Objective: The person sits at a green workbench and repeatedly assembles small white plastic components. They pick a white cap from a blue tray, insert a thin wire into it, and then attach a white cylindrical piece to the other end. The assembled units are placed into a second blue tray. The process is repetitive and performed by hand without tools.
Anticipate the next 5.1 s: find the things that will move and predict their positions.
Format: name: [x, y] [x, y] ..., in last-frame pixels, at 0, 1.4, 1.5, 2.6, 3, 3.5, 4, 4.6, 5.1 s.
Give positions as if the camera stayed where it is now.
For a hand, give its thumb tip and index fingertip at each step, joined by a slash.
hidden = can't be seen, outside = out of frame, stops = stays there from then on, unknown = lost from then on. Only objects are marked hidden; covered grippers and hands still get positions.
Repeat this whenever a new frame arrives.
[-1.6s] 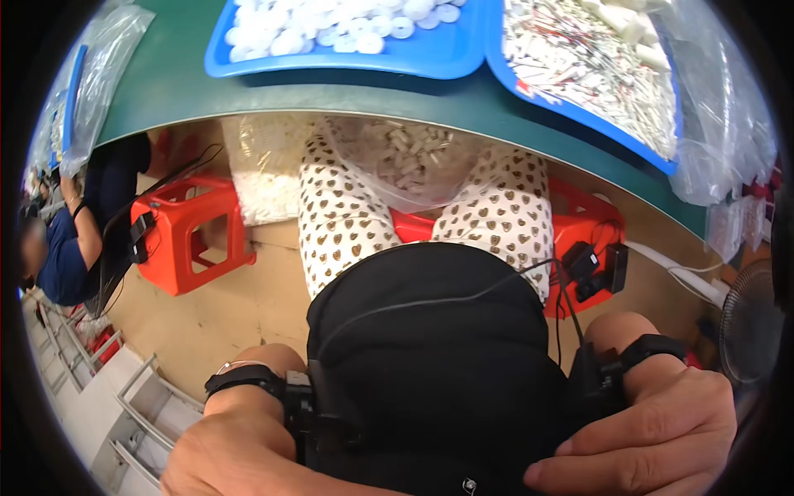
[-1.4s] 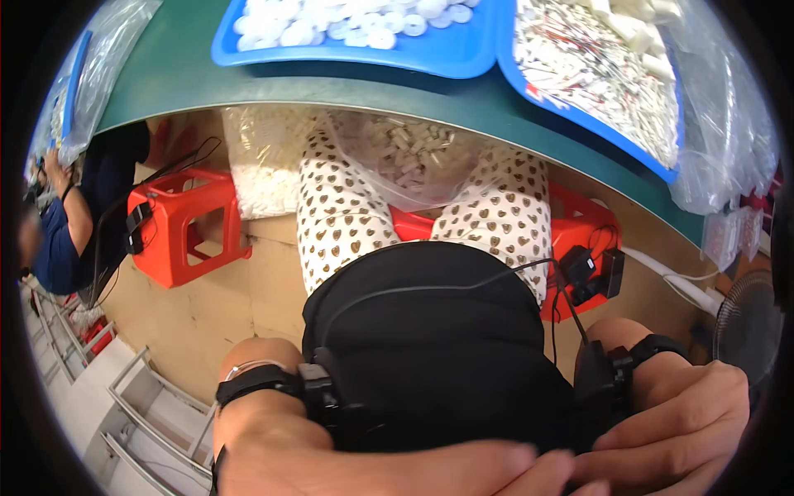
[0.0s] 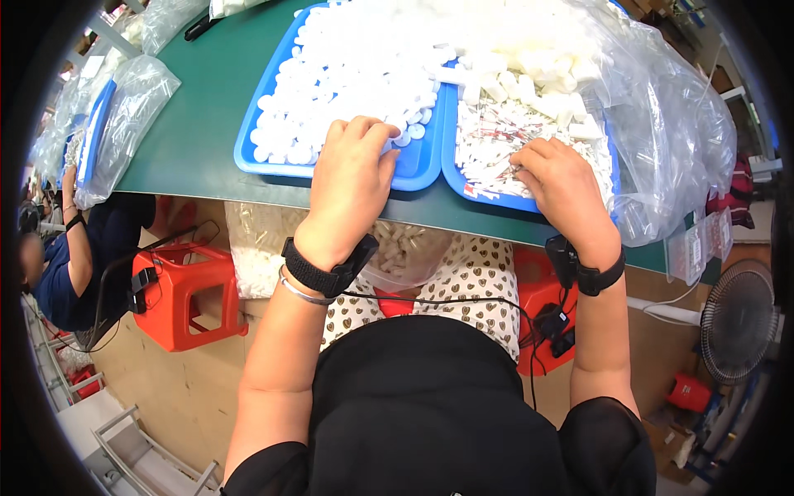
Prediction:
round white plastic cap: hidden [454, 213] [458, 217] [459, 228] [457, 225] [454, 223] [442, 224] [416, 206] [429, 182]
thin wire with white connector and sleeve: hidden [542, 171] [538, 183] [493, 218] [480, 226] [466, 226] [452, 236] [434, 219] [449, 185]
left hand: [391, 153]/[393, 136] [431, 196]/[465, 207] [434, 198]/[468, 210] [443, 210]/[466, 219] [436, 208]/[462, 219] [437, 217]/[460, 223] [421, 215]/[445, 218] [395, 195]/[423, 199] [413, 176]/[433, 173]
right hand: [526, 169]/[526, 167] [532, 175]/[530, 172] [523, 189]/[521, 184] [486, 224]/[491, 212] [483, 229]/[483, 218] [475, 232]/[474, 224] [466, 238]/[463, 228] [529, 171]/[531, 173] [501, 200]/[506, 193]

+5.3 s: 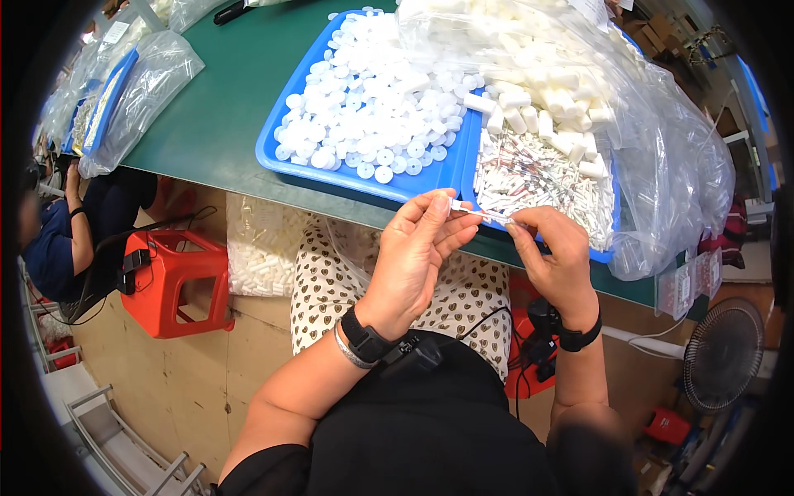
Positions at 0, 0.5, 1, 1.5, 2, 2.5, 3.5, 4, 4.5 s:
round white plastic cap: [449, 203] [468, 215] [457, 220] [468, 224] [474, 228] [473, 230] [461, 257] [448, 250] [433, 236]
thin wire with white connector and sleeve: [469, 208] [483, 221] [474, 233] [485, 239] [485, 249] [492, 250] [498, 290] [493, 278] [487, 247]
short white sleeved wire with red tip: [494, 216] [489, 224] [479, 237] [489, 242] [488, 254] [495, 253] hidden hidden hidden
white plastic cylinder: [593, 170] [593, 170] [593, 170] [570, 183] [500, 241] [486, 246] [484, 275] [475, 266] [463, 243]
left hand: [436, 195]/[453, 196] [457, 209]/[470, 201] [449, 215]/[466, 208] [456, 216]/[476, 210] [463, 220]/[481, 219] [464, 227]/[480, 223] [478, 254]/[486, 256] [467, 245]/[477, 255] [451, 226]/[464, 230]
right hand: [513, 228]/[518, 225] [503, 230]/[505, 224] [570, 186]/[569, 182] [571, 196]/[572, 183] [496, 254]/[487, 227] [488, 262]/[495, 250] [599, 148]/[595, 129] [603, 166]/[607, 150] [516, 264]/[516, 237]

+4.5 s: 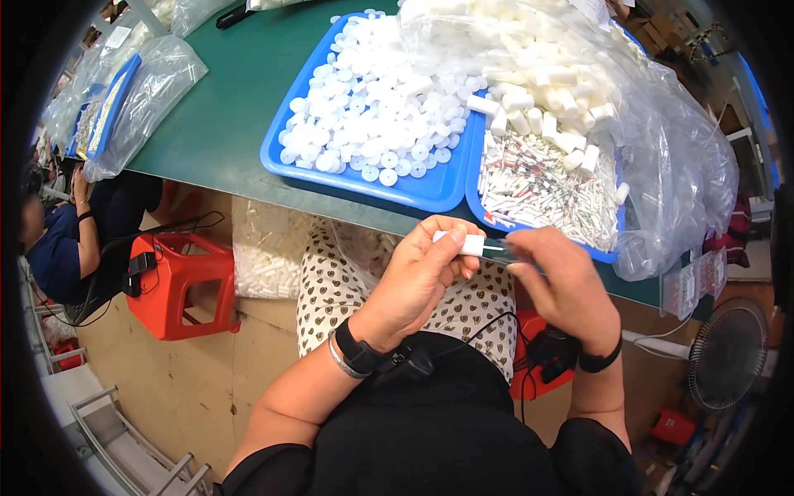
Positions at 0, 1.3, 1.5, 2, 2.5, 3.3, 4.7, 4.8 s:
white plastic cylinder: [468, 244] [465, 267] [451, 275] [452, 272] [440, 281] [433, 285] hidden hidden
left hand: [456, 228]/[469, 232] [455, 248]/[483, 229] [444, 254]/[474, 234] [429, 251]/[469, 237] [424, 249]/[463, 244] [417, 259]/[450, 262] [441, 196]/[448, 180] [435, 175]/[440, 148]
right hand: [520, 265]/[521, 238] [463, 274]/[468, 256] [452, 284]/[455, 264] [448, 280]/[452, 262] [452, 272]/[436, 291] [440, 269]/[423, 295] [533, 165]/[517, 143] [529, 162]/[511, 140]

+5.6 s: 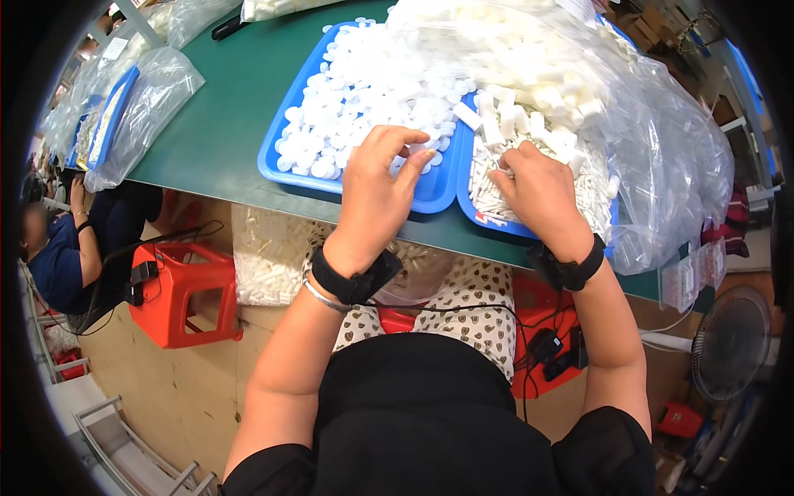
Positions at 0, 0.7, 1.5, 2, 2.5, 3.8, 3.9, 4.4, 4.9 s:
round white plastic cap: [418, 149] [442, 240] [448, 244] [447, 251] [460, 257] [440, 246] [436, 243] [432, 231] [440, 236]
thin wire with white connector and sleeve: hidden hidden [480, 262] [470, 273] [469, 260] [458, 255] [454, 251] [453, 237] [458, 241]
short white sleeved wire with red tip: hidden hidden hidden hidden hidden hidden [510, 196] [488, 247] [477, 247]
left hand: [425, 154]/[424, 144] [422, 220]/[458, 224] [438, 245]/[448, 231] [438, 249]/[454, 241] [448, 254]/[463, 248] [429, 242]/[445, 234] [425, 239]/[441, 229] [420, 230]/[433, 214] [432, 236]/[445, 218]
right hand: [501, 174]/[511, 172] [509, 229]/[510, 221] [495, 270]/[495, 269] [487, 277]/[489, 275] [480, 269]/[484, 268] [509, 197]/[511, 197] [508, 200]/[510, 197] [496, 254]/[500, 249] [490, 250]/[494, 247]

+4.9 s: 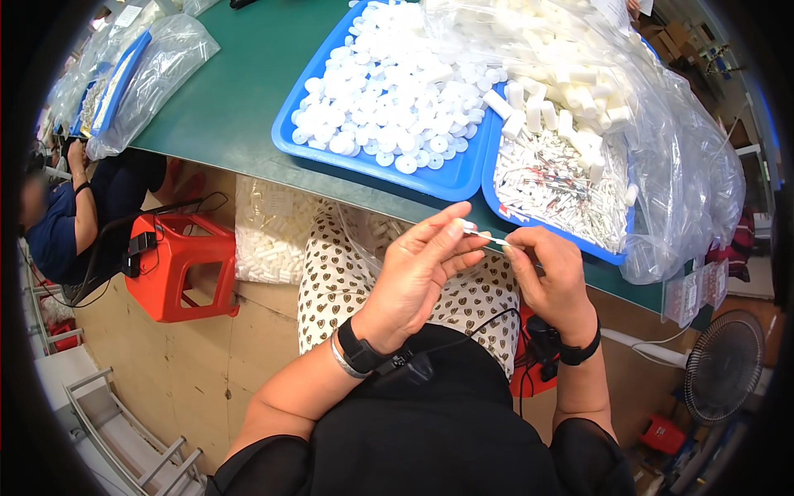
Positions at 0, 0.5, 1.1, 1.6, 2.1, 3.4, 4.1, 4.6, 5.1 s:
round white plastic cap: [460, 226] [466, 237] [471, 231] [477, 238] [479, 253] hidden hidden hidden hidden
thin wire with white connector and sleeve: [479, 233] [477, 254] [482, 250] hidden hidden hidden hidden hidden hidden
short white sleeved wire with red tip: [498, 241] [481, 259] [487, 256] hidden hidden hidden hidden hidden hidden
white plastic cylinder: hidden hidden [544, 220] [493, 252] [496, 272] [472, 263] [474, 265] [459, 266] [457, 265]
left hand: [453, 225]/[466, 207] [456, 231]/[475, 224] [460, 226]/[482, 219] [477, 239]/[487, 224] [489, 261]/[495, 244] [488, 267]/[494, 239] [461, 246]/[492, 233] [440, 237]/[473, 227] [432, 242]/[469, 236]
right hand: [511, 245]/[515, 243] [565, 190]/[566, 189] [533, 233]/[553, 220] [498, 264]/[508, 254] [598, 171]/[606, 164] [491, 278]/[490, 258] [473, 271]/[477, 255] [454, 277]/[458, 253] [451, 273]/[449, 263]

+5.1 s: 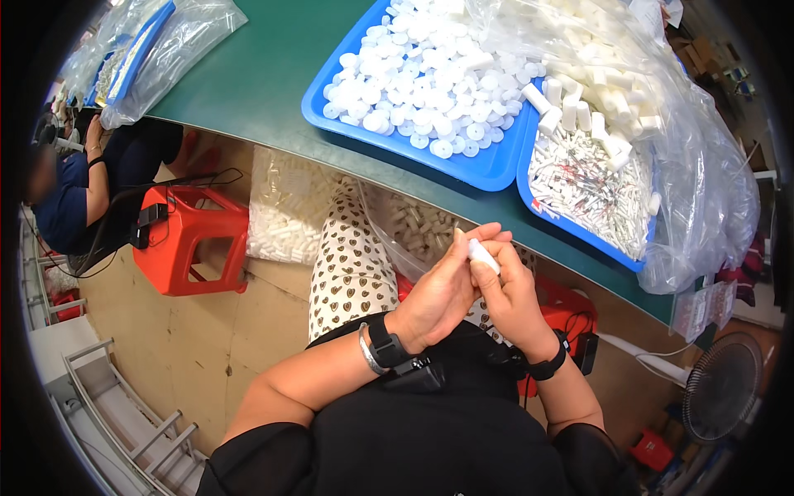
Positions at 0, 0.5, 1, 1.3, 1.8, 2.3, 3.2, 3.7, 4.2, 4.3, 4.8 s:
white plastic cylinder: [483, 257] [478, 264] [458, 252] [428, 245] hidden hidden hidden hidden hidden hidden hidden
round white plastic cap: hidden hidden hidden hidden hidden [488, 134] [495, 226] [502, 232] [499, 234] [502, 234] [510, 241]
thin wire with white connector and sleeve: hidden hidden hidden hidden hidden [595, 201] [523, 251] [528, 248] [524, 248] [520, 250] [516, 247]
left hand: [461, 231]/[497, 229] [453, 228]/[495, 235] [446, 237]/[478, 246] [420, 222]/[431, 231] [478, 152]/[480, 134] [491, 144]/[489, 127] [486, 223]/[500, 217] [492, 225]/[508, 224] [490, 223]/[504, 223] [494, 227]/[508, 226] [501, 239]/[519, 240]
right hand: [476, 264]/[475, 254] [493, 250]/[463, 270] [460, 258]/[453, 248] [490, 252]/[503, 238] [587, 197]/[590, 195] [600, 212]/[604, 210] [532, 261]/[537, 263] [539, 258]/[541, 260] [531, 261]/[537, 263] [528, 263]/[534, 262] [514, 255]/[518, 258]

